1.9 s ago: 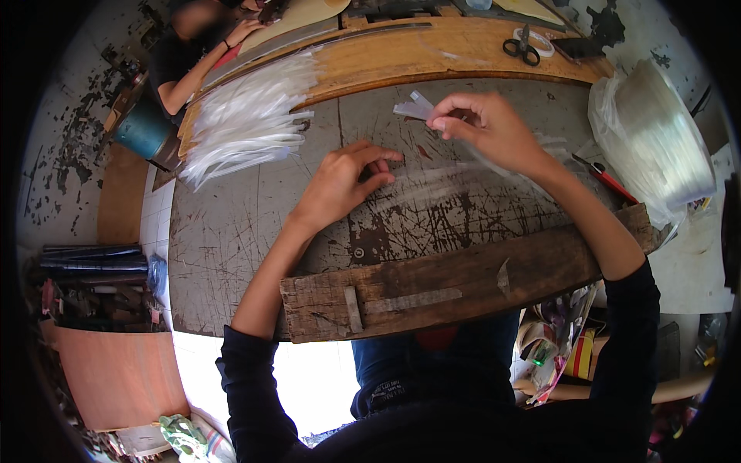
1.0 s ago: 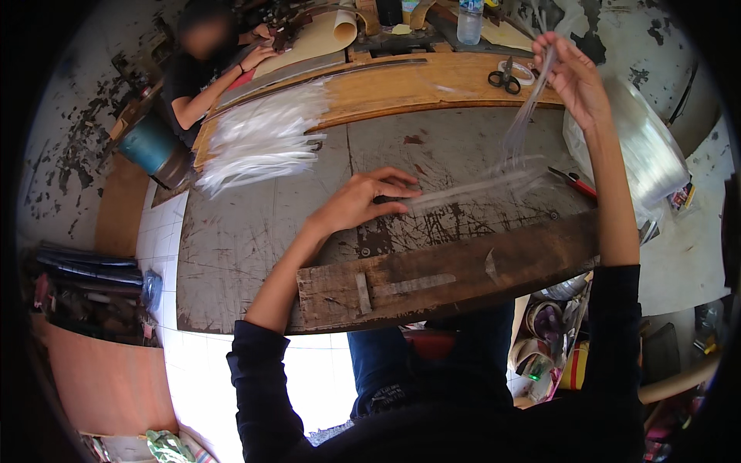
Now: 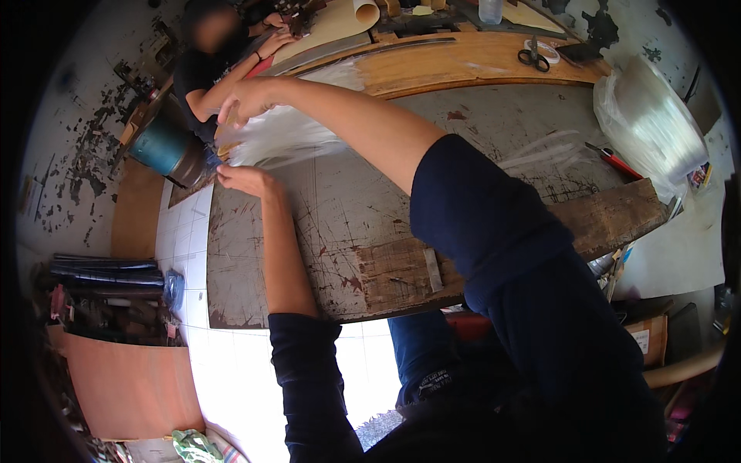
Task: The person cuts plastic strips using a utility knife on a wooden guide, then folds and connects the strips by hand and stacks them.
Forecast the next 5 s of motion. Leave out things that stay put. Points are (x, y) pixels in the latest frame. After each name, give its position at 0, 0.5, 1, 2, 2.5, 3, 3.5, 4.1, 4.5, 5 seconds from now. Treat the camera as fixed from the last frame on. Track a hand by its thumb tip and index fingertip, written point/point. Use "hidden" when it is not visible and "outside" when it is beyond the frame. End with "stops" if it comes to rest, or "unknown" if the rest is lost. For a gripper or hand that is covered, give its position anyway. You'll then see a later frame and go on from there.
bunch of clear plastic strips: (535, 156) (535, 156) (501, 139) (494, 146) (493, 132) (484, 147) (484, 152) (482, 147) (475, 136) (473, 128)
left hand: (215, 167)/(221, 172) (245, 125)/(221, 136) (440, 189)/(448, 164) (444, 169)/(445, 157) (429, 158)/(433, 156) (417, 147)/(418, 149) (426, 156)/(419, 155) (427, 157)/(424, 153) (446, 169)/(441, 147) (448, 159)/(437, 129)
right hand: (236, 126)/(223, 119) (498, 170)/(470, 150) (489, 158)/(488, 150) (483, 159)/(486, 157) (483, 150)/(483, 146) (484, 166)/(484, 157) (485, 170)/(486, 164) (486, 163)/(489, 157) (479, 156)/(479, 149) (472, 146)/(467, 143)

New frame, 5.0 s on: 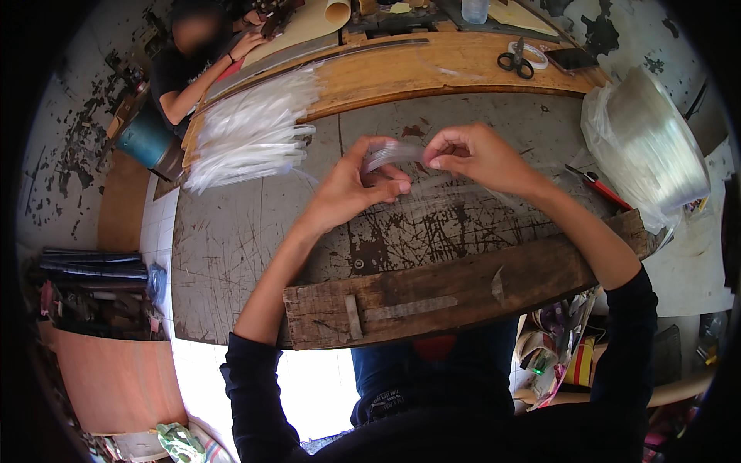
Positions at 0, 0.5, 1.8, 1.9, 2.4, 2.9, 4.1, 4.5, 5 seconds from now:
bunch of clear plastic strips: (424, 154) (428, 174) (254, 104) (236, 113) hidden hidden hidden hidden hidden
bunch of clear plastic strips: hidden hidden (442, 184) (442, 184) (442, 184) (442, 184) (456, 180) (463, 182) (449, 169)
left hand: (402, 182)/(395, 147) (396, 185)/(400, 164) (209, 151)/(212, 131) (200, 166)/(200, 134) (321, 156)/(333, 127) (385, 208)/(399, 174) (395, 185)/(411, 164) (396, 202)/(414, 182) (387, 185)/(385, 174)
right hand: (433, 168)/(428, 163) (448, 193)/(450, 183) (294, 107)/(296, 104) (288, 114)/(282, 101) (513, 207)/(499, 185) (473, 166)/(478, 159) (494, 178)/(490, 160) (500, 185)/(498, 181) (481, 167)/(480, 155)

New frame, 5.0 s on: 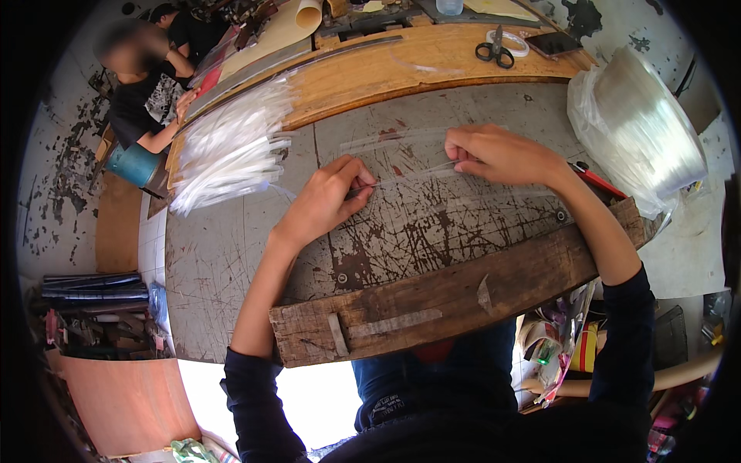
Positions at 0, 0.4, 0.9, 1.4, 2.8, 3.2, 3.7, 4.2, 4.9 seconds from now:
bunch of clear plastic strips: (431, 171) (426, 170) (433, 147) (438, 143) (454, 132) (419, 119) (425, 143) (418, 149) (418, 154)
left hand: (368, 193)/(365, 182) (356, 175)/(353, 169) (361, 150)/(359, 140) (357, 151)/(362, 138) (391, 168)/(393, 168) (342, 131)/(346, 126) (368, 165)/(379, 136) (364, 165)/(377, 149) (370, 175)/(380, 156)
right hand: (465, 166)/(462, 153) (488, 179)/(486, 164) (519, 180)/(526, 175) (537, 136)/(539, 124) (419, 185)/(429, 182) (452, 129)/(448, 114) (465, 145)/(461, 128) (470, 148)/(468, 134) (468, 152)/(468, 139)

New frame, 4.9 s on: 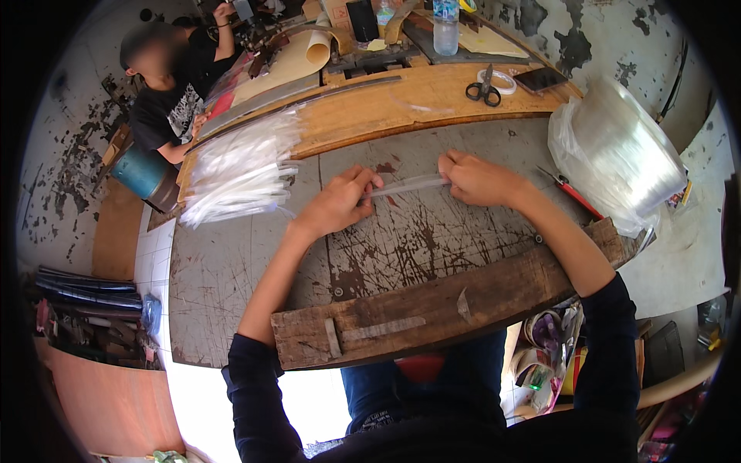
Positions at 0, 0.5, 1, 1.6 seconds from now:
left hand: (367, 204)/(376, 186) (367, 197)/(375, 180) (375, 199)/(369, 190) (374, 203)/(366, 197)
right hand: (456, 184)/(455, 172) (435, 192)/(448, 182) (430, 196)/(448, 192) (435, 200)/(449, 197)

